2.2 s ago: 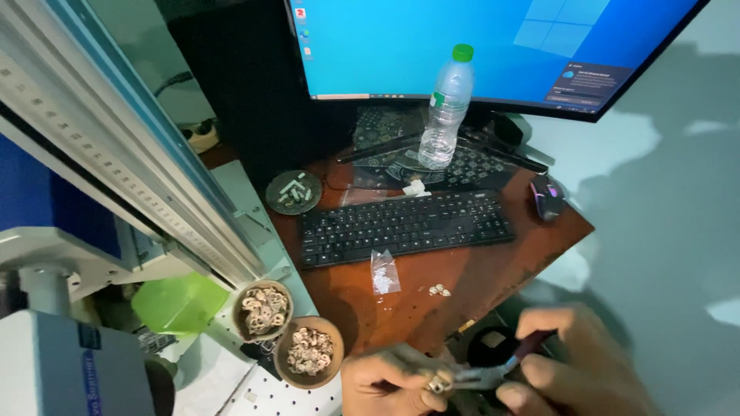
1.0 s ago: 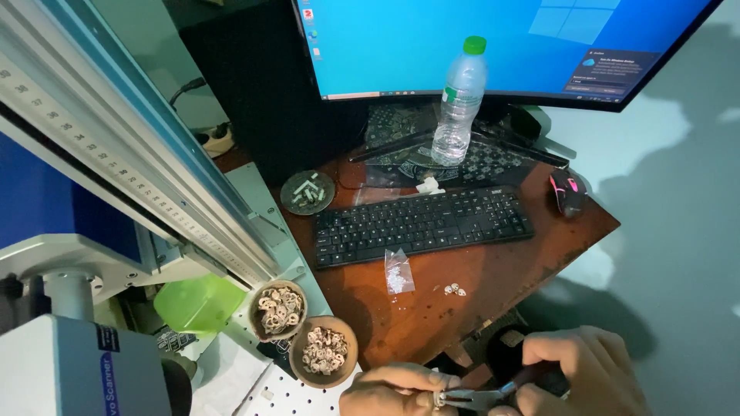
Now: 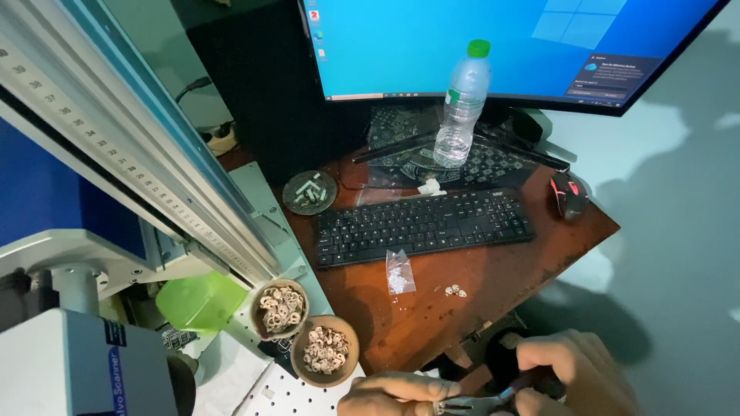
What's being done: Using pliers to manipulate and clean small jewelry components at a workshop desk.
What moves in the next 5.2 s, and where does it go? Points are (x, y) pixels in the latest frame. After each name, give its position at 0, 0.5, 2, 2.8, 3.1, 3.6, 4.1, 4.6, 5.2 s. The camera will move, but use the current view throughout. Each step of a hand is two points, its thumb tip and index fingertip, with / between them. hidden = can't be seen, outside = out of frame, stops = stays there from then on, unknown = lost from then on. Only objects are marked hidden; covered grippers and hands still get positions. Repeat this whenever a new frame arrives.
red-handled pliers: (499, 400) (497, 395) (510, 405) (476, 366) (511, 412) (489, 373) (479, 369) (511, 307) (466, 297)
small heart-shaped jewelry piece: (438, 407) (437, 400) (442, 408) (443, 342) (447, 336) (448, 336) (449, 339) (465, 328) hidden
left hand: (452, 364)/(409, 367) (433, 396)/(429, 398) outside/(428, 400) (441, 350)/(435, 339) (442, 343)/(435, 330) (444, 343)/(437, 336) (442, 345)/(437, 336) (454, 331)/(461, 328) (392, 305)/(395, 292)
right hand: (511, 386)/(520, 381) (514, 387)/(494, 386) (532, 387)/(531, 369) (491, 368)/(468, 387) (504, 396)/(484, 406) (482, 386)/(468, 366) (481, 380)/(472, 377) (483, 332)/(479, 316) (460, 301)/(471, 310)

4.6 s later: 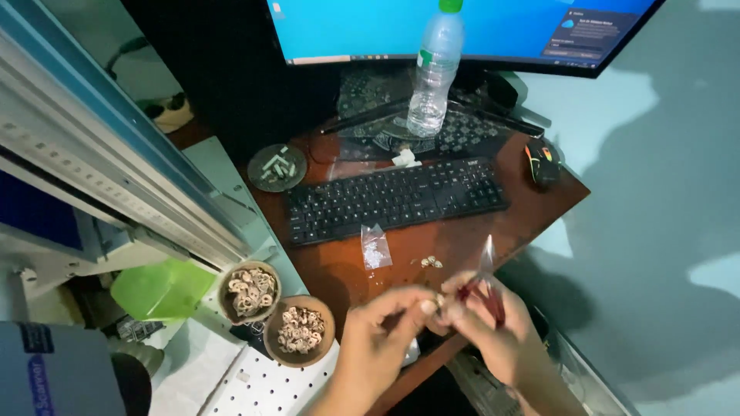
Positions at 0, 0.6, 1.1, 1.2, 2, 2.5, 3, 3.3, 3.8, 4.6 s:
red-handled pliers: (484, 277) (442, 270) (455, 266) (450, 267) (380, 285) (419, 269) (454, 297) (453, 306) (451, 290) (498, 301)
small heart-shaped jewelry piece: hidden hidden hidden hidden hidden (391, 339) (409, 330) (415, 349) (428, 336) (420, 297)
left hand: (427, 306)/(435, 301) (366, 282)/(369, 269) (304, 346)/(304, 329) (308, 347)/(310, 332) (366, 382)/(373, 375) (393, 344)/(388, 346) (397, 344)/(401, 341) (409, 369)/(421, 360) (419, 368)/(432, 331) (414, 303)/(414, 303)
right hand: (457, 304)/(453, 289) (436, 274)/(447, 282) (435, 277)/(438, 275) (421, 283)/(428, 285) (387, 292)/(389, 279) (400, 284)/(402, 281) (414, 326)/(410, 306) (423, 339)/(411, 319) (428, 328)/(417, 310) (440, 308)/(449, 278)

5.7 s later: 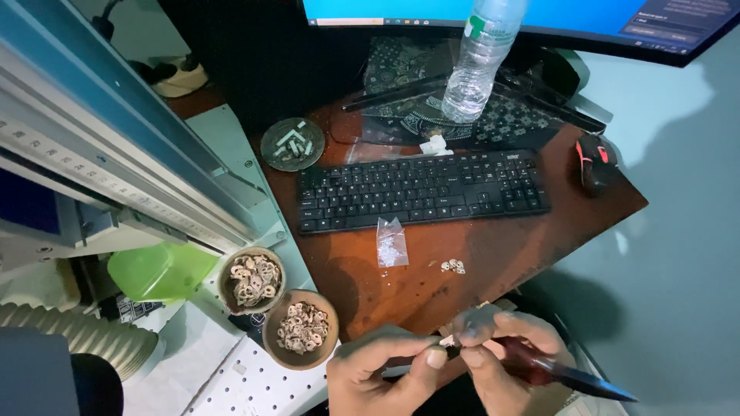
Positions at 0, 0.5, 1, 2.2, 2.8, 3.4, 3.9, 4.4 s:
red-handled pliers: (548, 369) (527, 385) (526, 403) (528, 345) (513, 344) (507, 343) (513, 336) (473, 404)
small heart-shaped jewelry piece: (446, 341) (452, 349) (458, 362) hidden (453, 377) (444, 378) (434, 370) (399, 411)
left hand: (442, 347)/(442, 340) (451, 358)/(448, 344) (455, 367)/(456, 355) outside/(469, 380) (451, 400)/(445, 380) (442, 391)/(433, 375) (427, 383)/(422, 367) outside/(385, 398)
right hand: (470, 343)/(478, 333) (461, 353)/(461, 342) (483, 380)/(493, 355) (461, 373)/(462, 315) (465, 375)/(444, 324) (459, 374)/(444, 326) (486, 372)/(451, 322) (473, 398)/(496, 403)

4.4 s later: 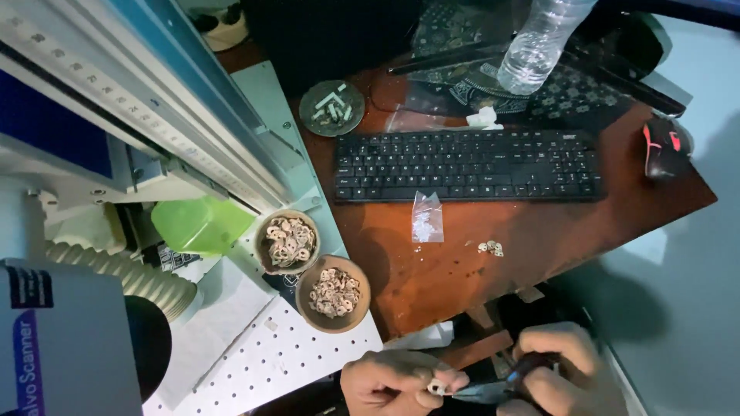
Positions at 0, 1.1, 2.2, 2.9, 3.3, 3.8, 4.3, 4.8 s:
red-handled pliers: (506, 388) (511, 409) (507, 410) (504, 398) (505, 406) (508, 407) stops
small heart-shaped jewelry piece: (436, 387) (437, 408) (434, 415) (440, 400) (447, 414) (448, 414) (448, 404) (449, 413)
left hand: (432, 402)/(422, 373) outside/(423, 395) outside/(422, 403) outside/(437, 387) outside/(447, 394) outside/(450, 388) outside/(451, 383) outside/(449, 392)
right hand: (507, 383)/(531, 390) (538, 382)/(545, 386) (525, 391)/(534, 380) (490, 401)/(524, 404) (497, 403)/(546, 414) (499, 405)/(543, 411) (510, 392)/(545, 412) (515, 396)/(545, 405)

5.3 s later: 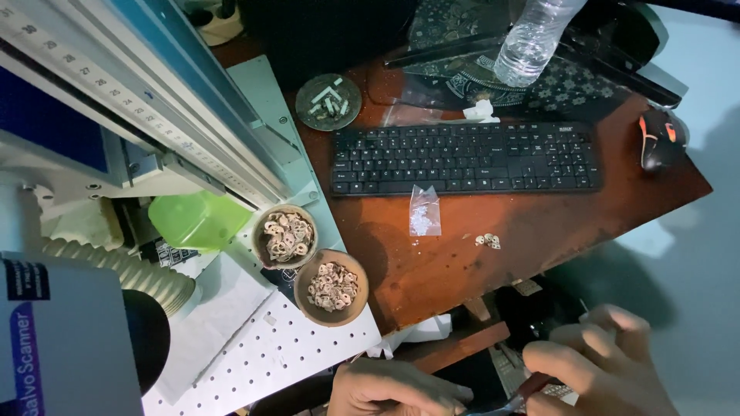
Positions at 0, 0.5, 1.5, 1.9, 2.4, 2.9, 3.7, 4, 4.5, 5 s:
red-handled pliers: (516, 403) (515, 372) (466, 407) (442, 393) (495, 361) (517, 392) (526, 396) (535, 397) (524, 294) (511, 242)
small heart-shaped jewelry piece: (436, 392) (428, 383) (421, 373) (416, 373) (431, 381) (448, 413) outside outside (488, 299) hidden
left hand: outside/(449, 396) (427, 386)/(424, 373) (422, 367)/(411, 371) (418, 364)/(404, 367) (427, 382)/(419, 377) (444, 400)/(444, 392) outside/(449, 412) outside/(452, 409) (391, 359)/(398, 360) (338, 307)/(337, 288)
right hand: (526, 390)/(543, 401) (508, 398)/(515, 375) (476, 382)/(460, 391) (464, 394)/(450, 396) (468, 390)/(466, 380) (492, 387)/(482, 394) (522, 402)/(485, 409) (522, 414)/(489, 409) (498, 313)/(514, 327) (495, 253)/(515, 255)

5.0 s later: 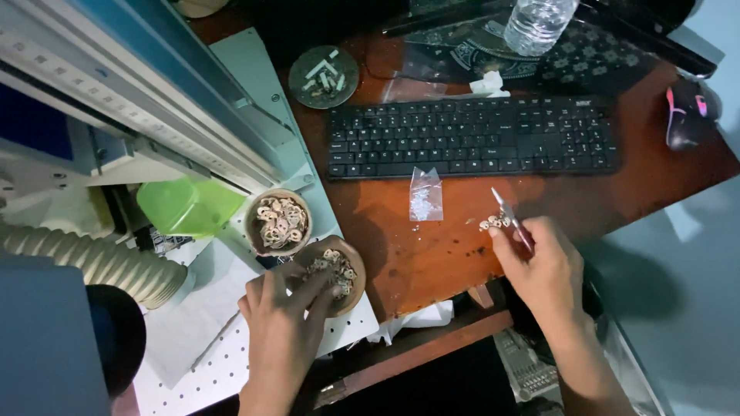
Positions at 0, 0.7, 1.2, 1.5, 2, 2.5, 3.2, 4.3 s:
red-handled pliers: (516, 224) (429, 232) (426, 230) (447, 230) (478, 309) (477, 310) (482, 323) (509, 344)
small heart-shaped jewelry piece: hidden hidden (320, 306) (357, 311) (406, 315) (412, 338) (417, 347) (419, 336)
left hand: (331, 292)/(330, 273) (312, 284)/(318, 273) (314, 309)/(325, 288) (346, 308)/(360, 298) (396, 315)/(394, 315) (400, 341)/(400, 342) (406, 346)/(403, 351) (418, 346)/(418, 340)
right hand: (497, 236)/(520, 238) (419, 239)/(431, 243) (425, 244)/(429, 238) (429, 239)/(432, 237) (425, 322)/(429, 282) (425, 335)/(423, 295) (427, 343)/(425, 306) (443, 348)/(454, 309)

